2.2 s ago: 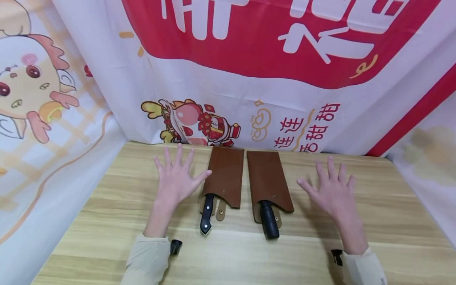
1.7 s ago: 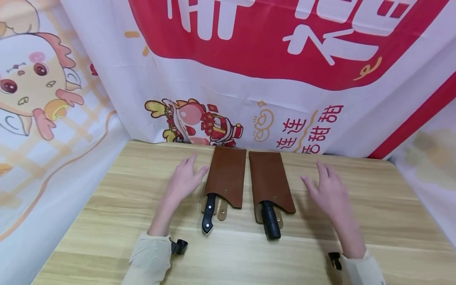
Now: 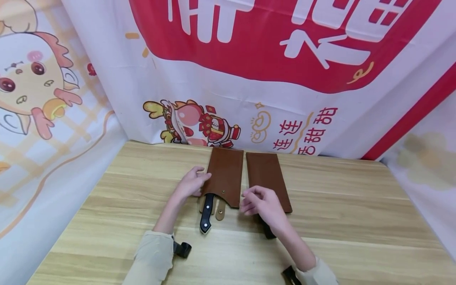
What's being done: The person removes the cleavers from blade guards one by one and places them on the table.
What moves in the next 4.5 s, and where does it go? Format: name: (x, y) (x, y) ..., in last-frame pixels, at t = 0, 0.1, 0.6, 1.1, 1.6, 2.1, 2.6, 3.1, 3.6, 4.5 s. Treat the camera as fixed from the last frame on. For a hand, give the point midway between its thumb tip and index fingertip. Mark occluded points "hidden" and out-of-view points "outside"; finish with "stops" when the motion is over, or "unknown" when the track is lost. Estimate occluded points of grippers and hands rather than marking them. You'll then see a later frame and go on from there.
silver cleaver with riveted black handle: (207, 213) (207, 213) (207, 213) (214, 215) (222, 217) (222, 217) (223, 213) (225, 208) (226, 206) (222, 205)
brown leather blade guard: (224, 178) (224, 178) (224, 178) (227, 178) (231, 178) (232, 178) (232, 178) (229, 168) (229, 164) (221, 161)
left hand: (205, 171) (205, 172) (205, 173) (207, 174) (212, 178) (215, 179) (218, 179) (216, 170) (214, 166) (207, 164)
right hand: (239, 194) (237, 195) (229, 197) (223, 208) (220, 212) (219, 215) (219, 215) (220, 210) stops

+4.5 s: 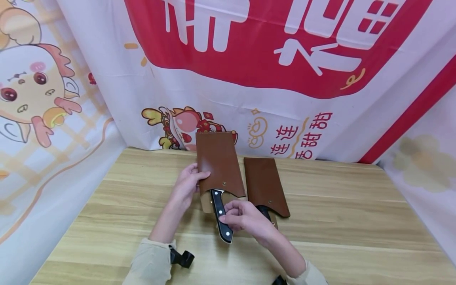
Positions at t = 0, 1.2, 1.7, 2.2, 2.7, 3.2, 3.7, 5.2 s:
silver cleaver with riveted black handle: (219, 209) (208, 202) (205, 201) (208, 199) (210, 201) (215, 203) (228, 184) (238, 167)
brown leather blade guard: (219, 165) (193, 155) (185, 153) (178, 151) (170, 149) (156, 153) (153, 154) (172, 161)
left hand: (205, 169) (181, 159) (173, 158) (167, 156) (158, 155) (142, 154) (139, 155) (159, 155)
right hand: (217, 215) (213, 230) (215, 234) (229, 232) (246, 233) (257, 235) (261, 221) (236, 202)

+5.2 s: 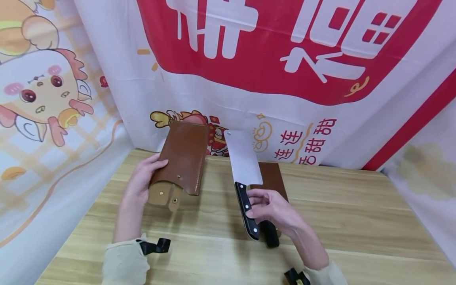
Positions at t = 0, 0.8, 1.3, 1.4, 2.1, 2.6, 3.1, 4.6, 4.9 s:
silver cleaver with riveted black handle: (244, 169) (243, 174) (236, 180) (235, 180) (232, 184) (234, 187) stops
brown leather blade guard: (181, 162) (188, 168) (188, 171) (189, 171) (194, 176) (198, 179) (201, 181) (202, 185) (202, 185)
left hand: (167, 156) (172, 160) (172, 163) (173, 163) (180, 169) (184, 171) (187, 176) (178, 187) (179, 179)
right hand: (241, 204) (238, 206) (228, 210) (225, 210) (223, 210) (223, 212) (224, 213) (216, 213) (228, 204)

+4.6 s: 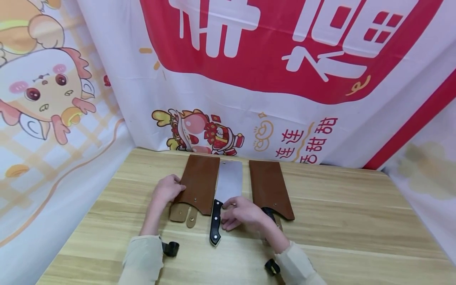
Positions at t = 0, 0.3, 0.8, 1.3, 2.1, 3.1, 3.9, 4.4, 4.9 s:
left hand: (180, 185) (180, 178) (191, 172) (208, 171) (226, 175) (247, 178) (255, 186) stops
right hand: (217, 212) (229, 203) (249, 201) (259, 198) (269, 197) (275, 199) (274, 202) (273, 205) (273, 209)

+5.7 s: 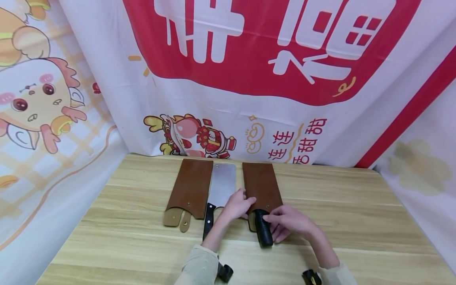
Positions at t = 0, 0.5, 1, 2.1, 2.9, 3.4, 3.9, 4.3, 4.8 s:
black cleaver with round handle: (263, 226) (263, 225) (263, 224) (263, 219) (258, 216) (255, 212) (252, 211) stops
brown leather blade guard: (261, 188) (261, 188) (262, 187) (263, 185) (262, 178) (259, 173) (255, 170) (255, 169) (252, 167)
left hand: (247, 193) (247, 194) (247, 193) (249, 189) (249, 182) (245, 177) (241, 175) (240, 173) (238, 172)
right hand: (260, 221) (259, 226) (259, 227) (256, 219) (250, 214) (248, 216) (244, 222) (243, 224) (242, 231)

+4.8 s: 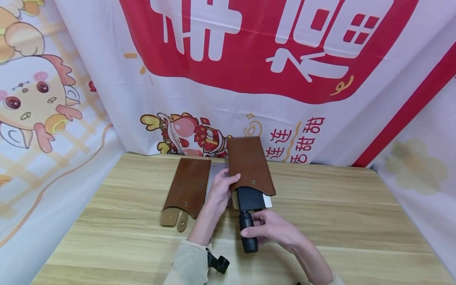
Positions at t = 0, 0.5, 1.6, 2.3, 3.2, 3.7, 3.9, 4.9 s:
black cleaver with round handle: (249, 209) (248, 209) (248, 208) (246, 212) (256, 216) (276, 207) (287, 197) (301, 181)
brown leather blade guard: (249, 165) (248, 165) (241, 163) (233, 161) (227, 159) (225, 166) (237, 169) (257, 176)
left hand: (235, 171) (235, 171) (227, 167) (220, 165) (214, 165) (217, 167) (224, 168) (240, 170)
right hand: (239, 230) (236, 229) (240, 233) (238, 247) (270, 258) (294, 266) (290, 246) (291, 215)

